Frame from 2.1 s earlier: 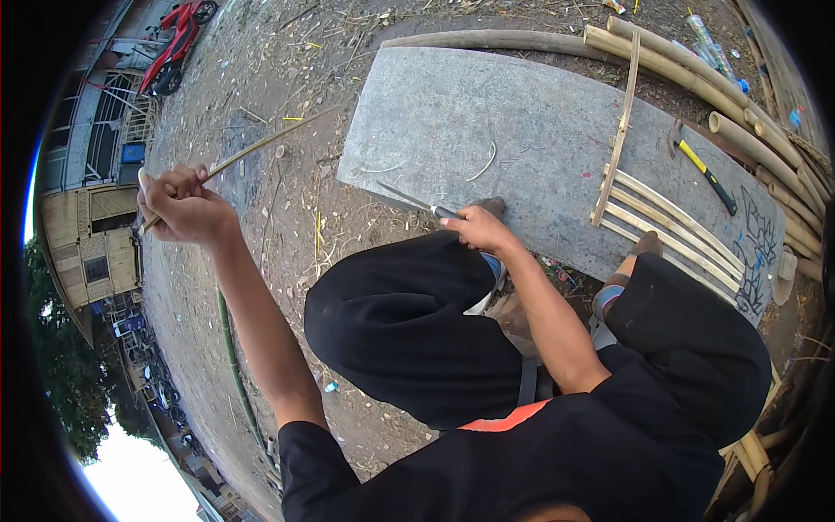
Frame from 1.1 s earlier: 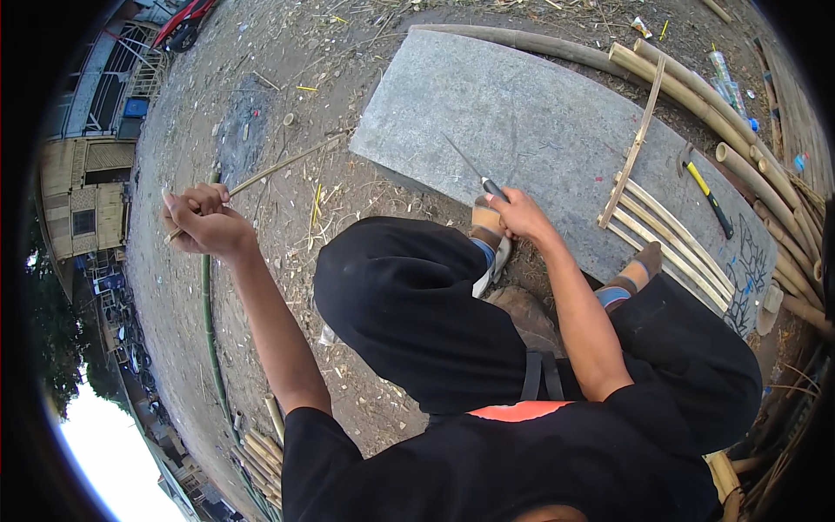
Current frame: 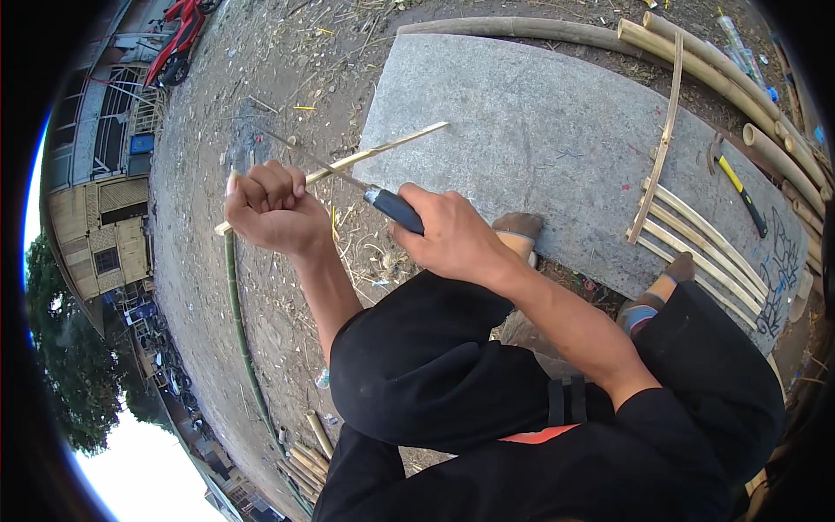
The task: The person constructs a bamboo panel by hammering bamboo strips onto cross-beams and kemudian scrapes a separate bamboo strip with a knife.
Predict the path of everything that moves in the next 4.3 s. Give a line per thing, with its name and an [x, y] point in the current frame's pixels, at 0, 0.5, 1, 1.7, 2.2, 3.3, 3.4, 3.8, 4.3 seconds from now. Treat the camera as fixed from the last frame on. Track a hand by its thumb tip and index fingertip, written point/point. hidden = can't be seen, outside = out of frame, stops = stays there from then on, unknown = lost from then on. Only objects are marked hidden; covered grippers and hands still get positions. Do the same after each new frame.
thin bamboo strip: [337, 166] [343, 168] [351, 182] [346, 163] [341, 158] [328, 130] [325, 128] [322, 135] [333, 108]
black-handled knife: [352, 181] [386, 183] [422, 169] [491, 163] [417, 164] [473, 155] [450, 157] [460, 164] [467, 175]
left hand: [229, 184]/[259, 209] [222, 192]/[257, 214] [233, 210]/[269, 230] [221, 182]/[251, 204] [215, 177]/[237, 197] [202, 126]/[212, 136] [203, 129]/[213, 141] [199, 138]/[211, 145] [204, 95]/[219, 94]
right hand: [407, 223]/[417, 212] [435, 211]/[435, 204] [453, 209]/[456, 203] [509, 198]/[509, 192] [453, 199]/[452, 194] [494, 186]/[496, 182] [474, 195]/[475, 191] [467, 201]/[471, 196] [467, 215]/[473, 210]

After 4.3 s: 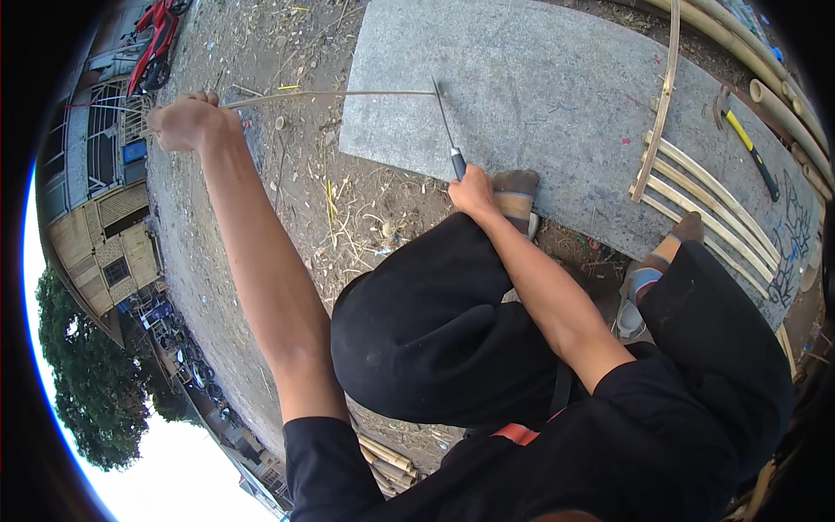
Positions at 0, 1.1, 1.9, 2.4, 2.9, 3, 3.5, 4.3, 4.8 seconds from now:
thin bamboo strip: [292, 94] [281, 105] [277, 114] [277, 113] [267, 112] [269, 121] [268, 115] [274, 114] [282, 118]
black-handled knife: [450, 138] [455, 137] [439, 152] [461, 144] [399, 124] [370, 130] [386, 120] [415, 112] [465, 123]
left hand: [162, 114]/[176, 109] [162, 120]/[173, 125] [162, 137]/[177, 129] [166, 130]/[181, 130] [168, 113]/[185, 139] [165, 131]/[187, 152] [159, 122]/[188, 141] [163, 129]/[185, 151] [162, 140]/[182, 160]
right hand: [454, 180]/[460, 174] [463, 175]/[468, 174] [453, 189]/[459, 182] [466, 185]/[472, 180] [433, 172]/[436, 166] [409, 167]/[412, 161] [431, 150]/[433, 146] [458, 154]/[458, 150] [494, 155]/[495, 152]

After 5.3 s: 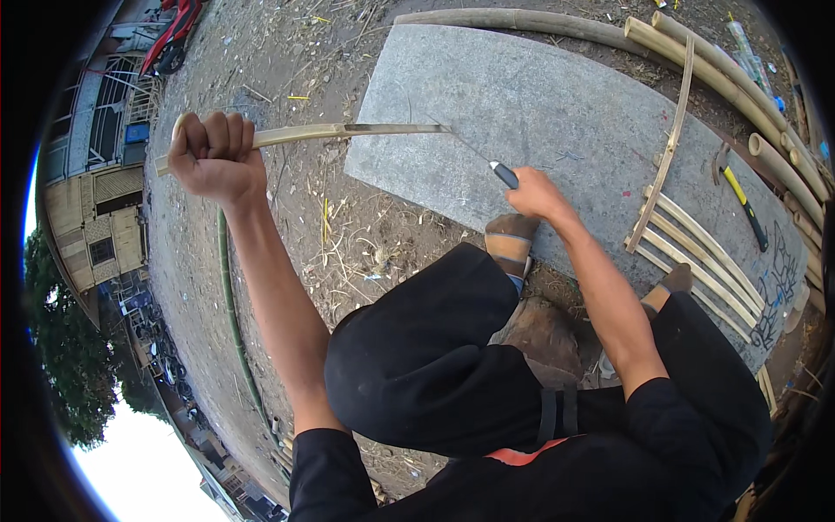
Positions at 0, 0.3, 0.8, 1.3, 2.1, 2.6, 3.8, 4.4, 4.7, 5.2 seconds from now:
thin bamboo strip: [305, 132] [310, 141] [309, 141] [320, 145] [336, 159] [337, 164] [317, 159] [320, 170] [313, 173] [321, 177]
black-handled knife: [484, 157] [401, 158] [451, 153] [424, 151] [474, 142] [462, 139] [491, 164] [404, 172] [392, 175] [378, 175]
left hand: [178, 126]/[199, 154] [175, 144]/[202, 169] [183, 142]/[204, 169] [174, 165]/[202, 188] [200, 202]/[230, 216] [196, 221]/[230, 227] [182, 190]/[210, 211] [190, 218]/[221, 231] [187, 217]/[218, 228] [199, 222]/[233, 233]
right hand: [510, 192]/[511, 190] [441, 198]/[443, 196] [481, 195]/[480, 193] [467, 192]/[470, 191] [507, 177]/[504, 175] [507, 161]/[501, 159] [515, 196]/[516, 194] [459, 209]/[459, 206] [445, 207]/[445, 203] [439, 208]/[436, 204]

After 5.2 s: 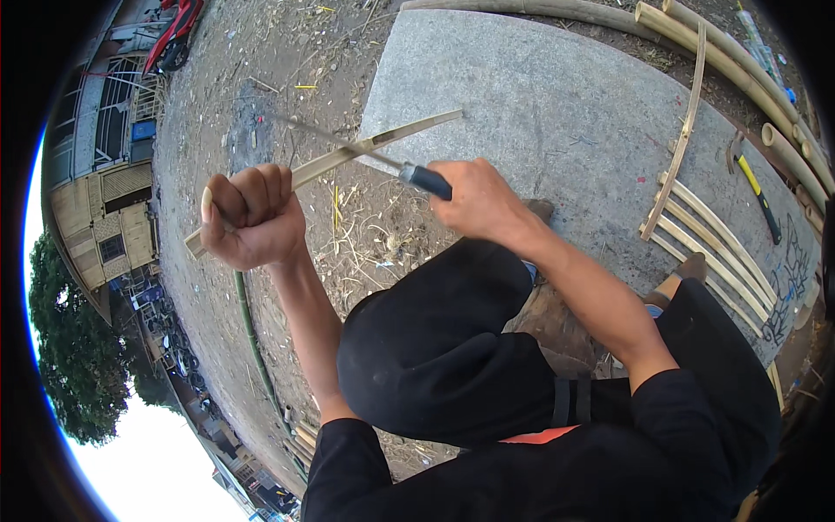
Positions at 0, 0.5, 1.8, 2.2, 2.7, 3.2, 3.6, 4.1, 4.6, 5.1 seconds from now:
thin bamboo strip: [325, 163] [325, 158] [317, 159] [285, 212] [263, 252] [278, 301] [311, 290] [452, 102] [403, 89] [343, 123]
black-handled knife: [385, 161] [453, 138] [493, 154] [508, 121] [440, 149] [683, 69] [683, 76] hidden outside [451, 130]
left hand: [200, 215]/[235, 225] [195, 214]/[231, 222] [187, 203]/[221, 217] [188, 317]/[221, 313] [190, 381]/[217, 370] [129, 391]/[151, 396] [147, 470]/[165, 469] [213, 255]/[211, 237] [408, 35]/outside [278, 108]/[270, 116]
right hand: [449, 193]/[445, 190] [484, 176]/[484, 176] [526, 185]/[524, 181] [516, 158]/[524, 151] [473, 178]/[474, 163] [684, 107]/[686, 99] [665, 70]/[651, 78] outside [353, 17]/outside [469, 173]/[486, 162]

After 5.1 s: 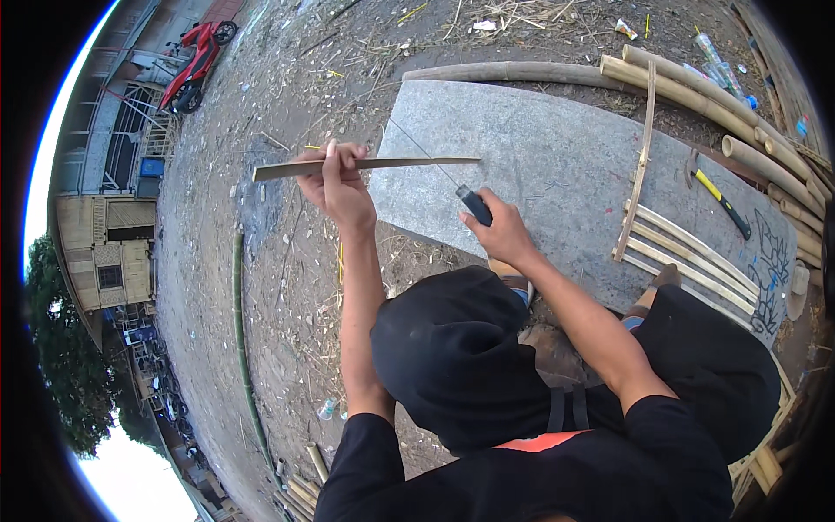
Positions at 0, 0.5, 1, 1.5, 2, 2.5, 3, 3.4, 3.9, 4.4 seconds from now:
thin bamboo strip: [376, 163] [376, 179] [379, 179] [377, 185] [371, 175] [366, 163] [295, 228] [327, 218] [392, 210] [381, 208]
black-handled knife: [450, 177] [445, 191] [442, 184] [439, 184] [442, 185] [477, 189] [505, 243] [520, 178] [438, 220] [426, 220]
left hand: [331, 146]/[324, 151] [288, 176]/[321, 194] [284, 182]/[319, 202] [291, 180]/[324, 203] [279, 162]/[313, 187] [274, 144]/[301, 163] [203, 259]/[238, 273] [212, 270]/[237, 273] [312, 222]/[314, 219] [309, 218]/[312, 208]
right hand: [465, 211]/[477, 203] [465, 221]/[465, 217] [468, 219]/[468, 214] [474, 220]/[473, 214] [479, 218]/[479, 215] [507, 220]/[509, 218] [532, 253]/[531, 246] [529, 215]/[538, 208] [461, 246]/[467, 239] [463, 243]/[463, 239]

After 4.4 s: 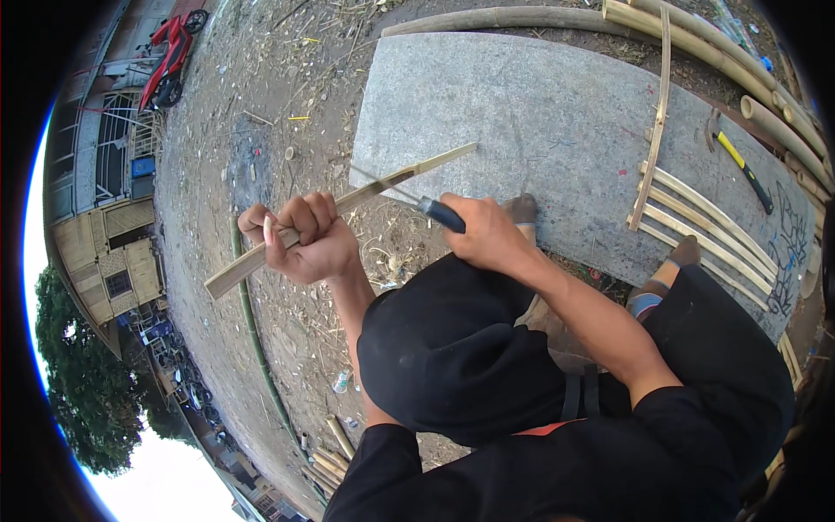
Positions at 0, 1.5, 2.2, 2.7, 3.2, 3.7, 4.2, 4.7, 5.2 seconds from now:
thin bamboo strip: [348, 200] [345, 203] [346, 192] [343, 182] [342, 195] [290, 276] [303, 286] [345, 214] [428, 161]
black-handled knife: [411, 198] [399, 187] [452, 164] [506, 169] [507, 147] [505, 190] [492, 171] [521, 109] [572, 74]
left hand: [266, 228]/[270, 213] [238, 244]/[283, 234] [235, 229]/[280, 223] [227, 217]/[275, 211] [227, 239]/[272, 231] [205, 346]/[235, 329] [221, 358]/[249, 337] [218, 304]/[237, 279] [291, 236]/[325, 215]
right hand: [455, 222]/[456, 216] [461, 219]/[456, 214] [497, 205]/[493, 200] [533, 199]/[531, 195] [546, 176]/[544, 169] [547, 198]/[544, 189] [534, 187]/[530, 175] [524, 144]/[522, 158] [566, 86]/[554, 92]

